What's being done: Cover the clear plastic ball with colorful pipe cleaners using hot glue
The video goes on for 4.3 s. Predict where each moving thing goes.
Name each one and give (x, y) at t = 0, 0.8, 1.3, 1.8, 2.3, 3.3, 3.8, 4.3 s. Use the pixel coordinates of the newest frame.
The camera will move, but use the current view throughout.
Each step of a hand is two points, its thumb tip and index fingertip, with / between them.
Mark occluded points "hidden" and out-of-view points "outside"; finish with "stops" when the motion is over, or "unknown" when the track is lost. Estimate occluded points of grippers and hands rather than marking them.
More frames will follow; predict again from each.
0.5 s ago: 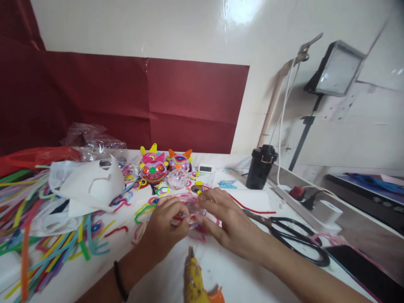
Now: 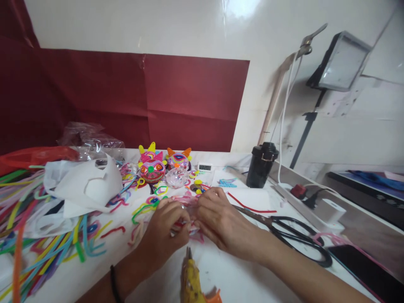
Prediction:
plastic ball shell with colorful stripes: (188, 219) (198, 221) (196, 226) (197, 225) (196, 224) (198, 231) (198, 234) (205, 238)
left hand: (185, 220)/(185, 229) (195, 225)/(194, 232) (198, 227)/(198, 234) (198, 229)/(195, 238) (199, 227)/(194, 240) (197, 220)/(194, 231) (196, 219)/(195, 230) (201, 234)/(199, 241)
right hand: (196, 219)/(199, 226) (203, 225)/(207, 228) (203, 229)/(205, 232) (204, 231)/(205, 236) (207, 229)/(205, 235) (208, 231)/(201, 227) (207, 233)/(201, 227) (213, 212)/(210, 212)

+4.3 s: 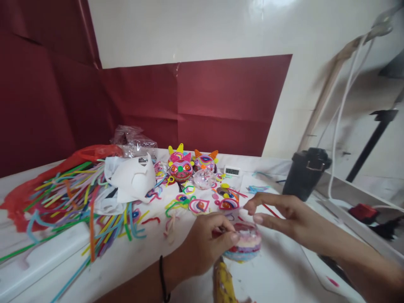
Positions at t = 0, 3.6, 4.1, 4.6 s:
plastic ball shell with colorful stripes: (242, 242) (136, 160) (160, 175) (187, 190)
white sheet with cut-out holes: (134, 177) (167, 210) (176, 203) (173, 223)
left hand: (237, 236)/(235, 243) (111, 156)/(120, 152) unknown
right hand: (252, 217)/(247, 216) (186, 188)/(186, 187) (192, 176)/(193, 173) (180, 181)/(177, 176)

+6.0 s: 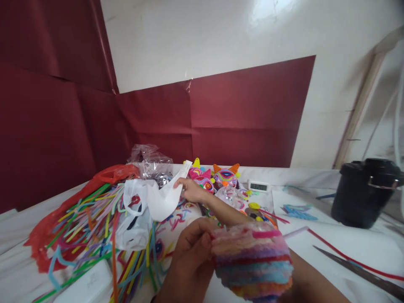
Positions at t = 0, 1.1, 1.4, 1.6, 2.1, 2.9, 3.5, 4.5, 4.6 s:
plastic ball shell with colorful stripes: (252, 261) (236, 248) (231, 247) (234, 247) (248, 267) (236, 241) (238, 246) (246, 260) (248, 259)
white sheet with cut-out holes: (165, 195) (172, 166) (173, 158) (169, 136) (166, 176) stops
bent pink pipe cleaner: hidden hidden (182, 175) (183, 155) (187, 154) (307, 189) (324, 212) (285, 251) (286, 252)
left hand: (210, 233)/(216, 242) (199, 225)/(203, 231) (195, 221)/(201, 226) (201, 221)/(205, 226) (218, 232)/(220, 241) (232, 237)/(232, 244) (243, 259)/(240, 268) (246, 234)/(247, 240) (246, 233)/(245, 242)

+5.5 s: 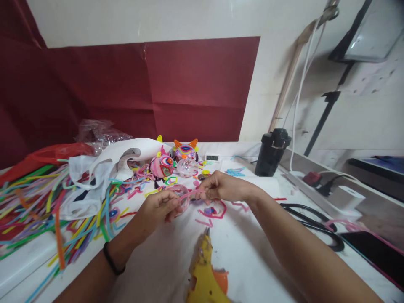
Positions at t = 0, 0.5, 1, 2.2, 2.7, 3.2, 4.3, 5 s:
bent pink pipe cleaner: (194, 194) (193, 207) (190, 205) (200, 195) (212, 186) (204, 208) (197, 221) (196, 216)
left hand: (181, 200)/(179, 210) (187, 209)/(184, 216) (182, 204)/(176, 216) (174, 199)/(170, 212) (176, 197)/(176, 194) (172, 210)/(167, 217) (170, 191)/(168, 194) (171, 191)/(170, 188)
right hand: (199, 200)/(206, 206) (195, 206)/(193, 211) (197, 207)/(197, 212) (208, 193)/(213, 199) (216, 187)/(223, 193) (217, 200)/(211, 206) (216, 233)/(206, 236) (209, 285)/(196, 259)

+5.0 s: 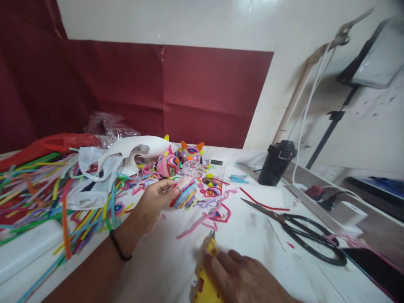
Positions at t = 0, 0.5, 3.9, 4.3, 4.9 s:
yellow hot glue gun: (208, 278) (237, 245) hidden (238, 242) (239, 240)
plastic ball shell with colorful stripes: (184, 193) (184, 196) (198, 201) stops
left hand: (184, 189)/(180, 187) (185, 194)/(186, 193) (201, 207)/(200, 215) (199, 207)/(200, 212) (198, 208)/(199, 211)
right hand: (214, 287)/(202, 259) (245, 263)/(233, 240) unknown

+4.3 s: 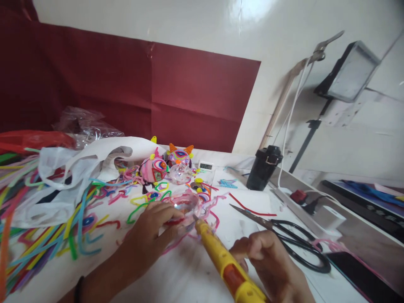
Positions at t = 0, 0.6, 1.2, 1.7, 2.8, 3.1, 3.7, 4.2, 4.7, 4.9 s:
yellow hot glue gun: (227, 265) (228, 263) (231, 260) (232, 260) (223, 271) (218, 274) (220, 271) (229, 264) (235, 258) (235, 254)
left hand: (184, 221)/(185, 226) (183, 221)/(184, 225) (183, 220)/(182, 222) (183, 219)/(182, 220) (184, 221)/(186, 225) (185, 224)/(187, 228) (184, 222)/(185, 227) (184, 220)/(184, 224) (181, 220)/(180, 220) (181, 220)/(180, 220)
right hand: (237, 280)/(248, 257) (240, 280)/(253, 259) (242, 274)/(258, 255) (245, 278)/(259, 257) (241, 284)/(257, 271) (240, 291)/(254, 273) (245, 294)/(259, 273) (243, 282)/(260, 264) (254, 294)/(263, 256) (245, 277)/(263, 251)

